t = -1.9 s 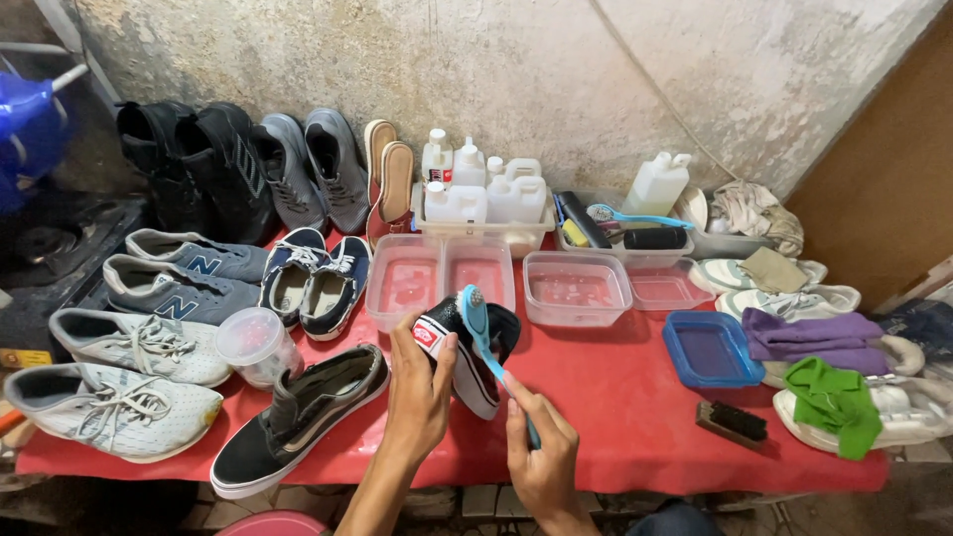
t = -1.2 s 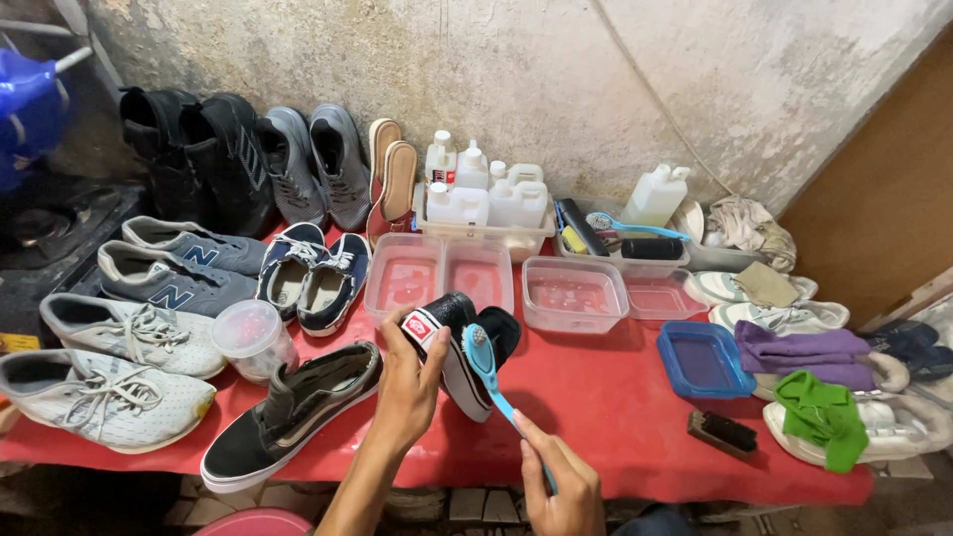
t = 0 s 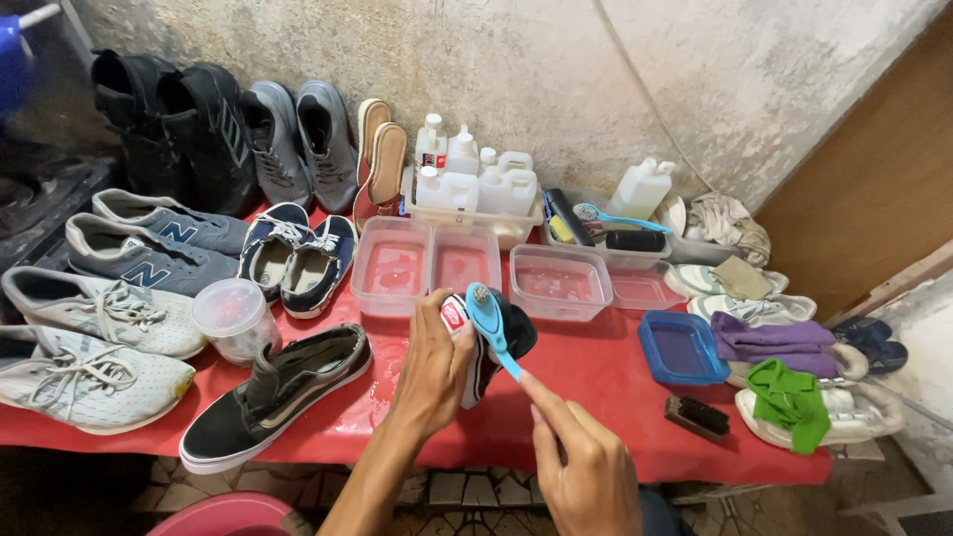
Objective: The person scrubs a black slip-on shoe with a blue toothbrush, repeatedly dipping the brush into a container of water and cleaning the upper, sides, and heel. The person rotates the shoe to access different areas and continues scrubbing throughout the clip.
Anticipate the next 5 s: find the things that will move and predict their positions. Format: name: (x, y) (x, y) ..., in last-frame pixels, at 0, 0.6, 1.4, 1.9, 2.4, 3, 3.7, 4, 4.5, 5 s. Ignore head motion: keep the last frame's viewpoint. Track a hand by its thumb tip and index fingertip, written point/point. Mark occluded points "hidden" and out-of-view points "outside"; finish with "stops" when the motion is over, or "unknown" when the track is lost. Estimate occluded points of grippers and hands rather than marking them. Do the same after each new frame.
black canvas shoe with white sole and red heel label: (485, 342) (493, 344) (466, 337) (470, 338) (472, 333) (462, 328) (450, 344) (447, 341) (438, 331) (436, 324)
light blue long-handled scrub brush: (508, 359) (518, 337) (492, 418) (496, 407) (493, 398) (491, 415) (494, 282) (493, 264) (498, 272) (480, 374)
left hand: (466, 323)/(458, 299) (475, 330)/(461, 301) (444, 328)/(422, 309) (451, 331)/(429, 307) (463, 329)/(424, 311) (458, 327)/(419, 320) (455, 347)/(407, 312) (453, 347)/(404, 305) (426, 321)/(394, 285) (426, 316)/(392, 286)
right hand: (540, 415)/(525, 373) (536, 381)/(528, 346) (499, 453)/(491, 445) (504, 440)/(494, 427) (500, 434)/(488, 417) (502, 447)/(493, 431) (505, 285)/(502, 283) (506, 267)/(502, 265) (525, 293)/(510, 277) (507, 410)/(496, 385)

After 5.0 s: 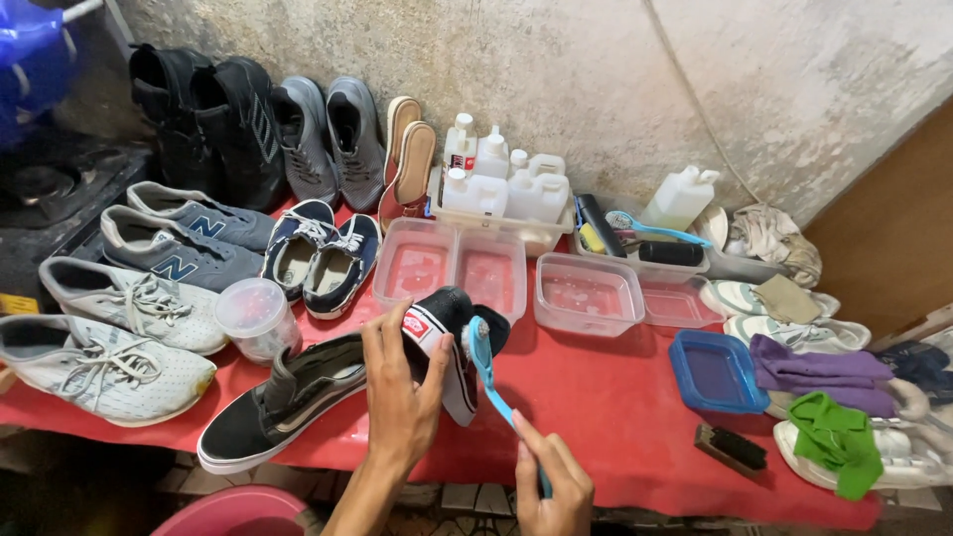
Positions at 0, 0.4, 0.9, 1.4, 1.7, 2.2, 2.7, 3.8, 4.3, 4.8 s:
black canvas shoe with white sole and red heel label: (454, 345) (457, 346) (471, 346) (452, 344) (466, 346) (469, 345) (456, 343) (481, 352) (469, 349) (457, 362)
light blue long-handled scrub brush: (499, 402) (492, 427) (503, 421) (482, 433) (482, 407) (478, 418) (475, 424) (488, 449) (518, 446) (521, 286)
left hand: (443, 337)/(410, 301) (447, 338)/(415, 301) (468, 340)/(435, 302) (436, 333)/(405, 299) (451, 338)/(423, 298) (457, 337)/(423, 302) (452, 333)/(406, 310) (465, 339)/(435, 299) (452, 337)/(420, 301) (423, 345)/(407, 311)
right hand: (525, 443)/(515, 415) (509, 466)/(501, 438) (519, 462)/(510, 432) (492, 470)/(483, 452) (494, 446)/(483, 432) (486, 458)/(475, 446) (481, 460)/(470, 449) (492, 476)/(481, 467) (520, 469)/(513, 470) (535, 300)/(529, 291)

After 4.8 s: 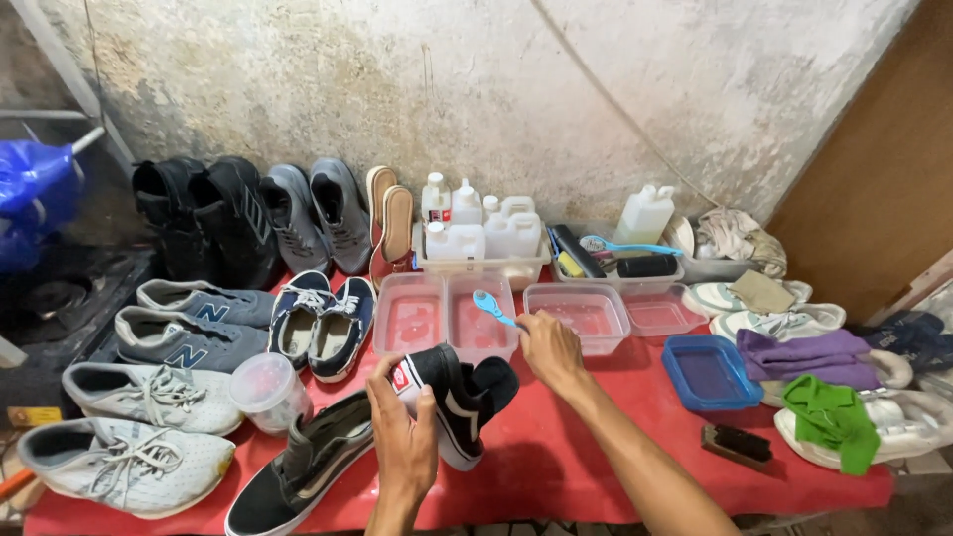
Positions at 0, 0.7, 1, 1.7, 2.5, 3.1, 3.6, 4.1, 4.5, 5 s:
black canvas shoe with white sole and red heel label: (454, 399) (461, 401) (460, 393) (456, 390) (460, 392) (479, 398) (482, 397) (487, 393) (465, 390) (461, 386)
light blue long-handled scrub brush: (508, 320) (500, 320) (495, 321) (491, 388) (493, 394) (505, 390) (508, 391) (514, 377) (494, 441) (492, 441)
left hand: (422, 389)/(403, 360) (429, 382)/(415, 350) (438, 374)/(414, 345) (433, 370)/(408, 349) (435, 372)/(417, 350) (465, 379)/(445, 350) (464, 379)/(449, 349) (471, 377)/(451, 349) (440, 372)/(418, 351) (433, 373)/(417, 352)
right hand: (523, 331)/(517, 324) (520, 328)/(515, 322) (529, 344)/(508, 322) (525, 425)/(505, 387) (526, 438)/(508, 394) (539, 440)/(521, 392) (546, 438)/(523, 393) (546, 420)/(528, 378) (506, 472)/(498, 466) (493, 463)/(486, 457)

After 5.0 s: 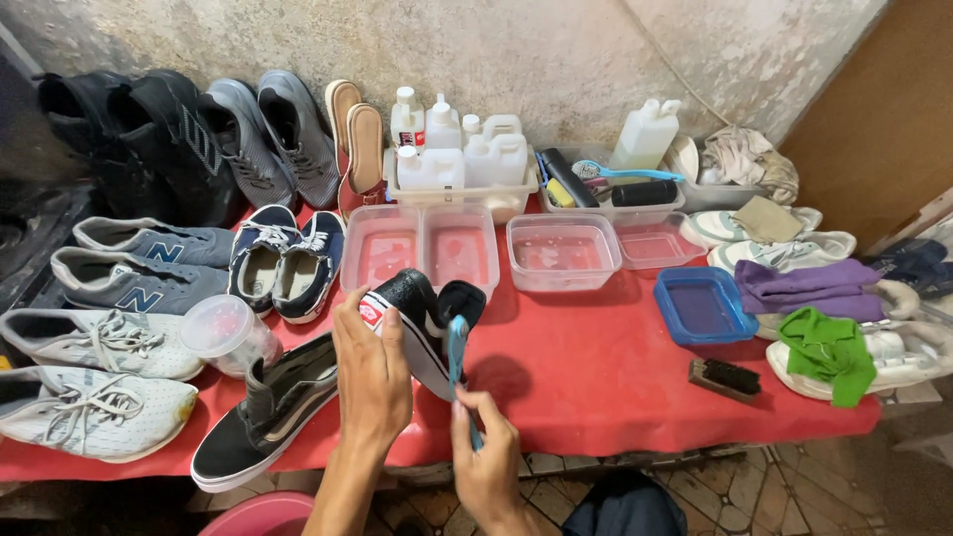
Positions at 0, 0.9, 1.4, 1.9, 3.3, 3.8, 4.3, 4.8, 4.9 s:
black canvas shoe with white sole and red heel label: (421, 328) (431, 331) (436, 333) (412, 334) (426, 364) (423, 373) (430, 374) (425, 367) (416, 366)
light blue long-handled scrub brush: (460, 384) (457, 348) (465, 344) (492, 258) (476, 359) (479, 391) (490, 393) (496, 398) (513, 397)
left hand: (386, 314)/(370, 291) (397, 315)/(379, 288) (405, 311)/(391, 284) (360, 309)/(351, 278) (379, 300)/(388, 286) (368, 329)/(378, 307) (367, 332)/(375, 311) (364, 330)/(369, 307) (356, 327)/(361, 305)
right hand: (460, 407)/(453, 401) (459, 379)/(449, 358) (472, 375)/(466, 371) (504, 277)/(499, 265) (494, 382)/(472, 361) (490, 415)/(473, 387) (502, 416)/(485, 392) (506, 420)/(491, 397) (525, 419)/(512, 399)

